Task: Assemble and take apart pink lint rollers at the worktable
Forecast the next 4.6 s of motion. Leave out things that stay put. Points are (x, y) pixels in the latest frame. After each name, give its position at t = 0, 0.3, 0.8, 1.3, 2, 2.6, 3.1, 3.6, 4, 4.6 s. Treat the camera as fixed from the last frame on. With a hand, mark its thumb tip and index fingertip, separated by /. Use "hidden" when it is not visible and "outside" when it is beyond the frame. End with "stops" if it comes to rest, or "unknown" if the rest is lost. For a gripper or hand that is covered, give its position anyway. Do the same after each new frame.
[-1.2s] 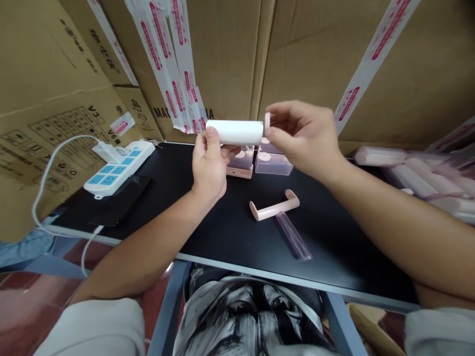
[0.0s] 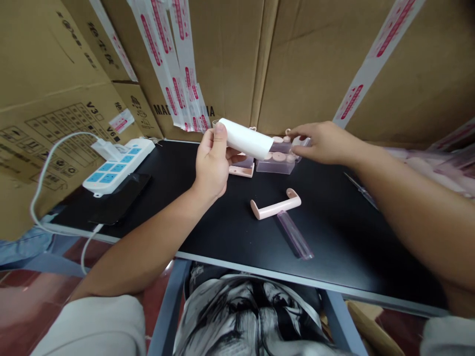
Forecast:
white lint roll: (246, 139) (248, 142) (255, 147) (321, 135) (306, 154) (316, 152) stops
pink roller holder frame: (276, 207) (276, 207) (276, 207) (276, 207) (276, 207) (284, 201) (291, 199) (289, 218) (289, 215) (284, 204)
left hand: (219, 119)/(228, 127) (224, 120)/(232, 129) (232, 126)/(244, 135) (278, 163)/(272, 164) (285, 184)/(275, 188) (281, 213)/(272, 207) (297, 216)/(290, 189) (312, 223)/(304, 224) (315, 220)/(302, 220) (308, 204)/(298, 201)
right hand: (290, 151)/(282, 141) (291, 156)/(285, 150) (287, 157)/(279, 132) (328, 128)/(349, 93) (301, 146)/(313, 128) (298, 181)/(307, 178) (298, 209)/(294, 205) (304, 229)/(300, 225) (304, 225)/(300, 221) (299, 211)/(285, 206)

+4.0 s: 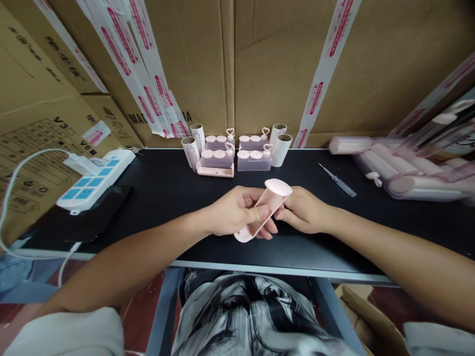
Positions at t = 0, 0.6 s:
pink roller holder frame: (263, 211) (259, 200)
left hand: (281, 213)/(276, 214) (275, 198)/(272, 197)
right hand: (277, 219)/(277, 215) (273, 206)/(263, 202)

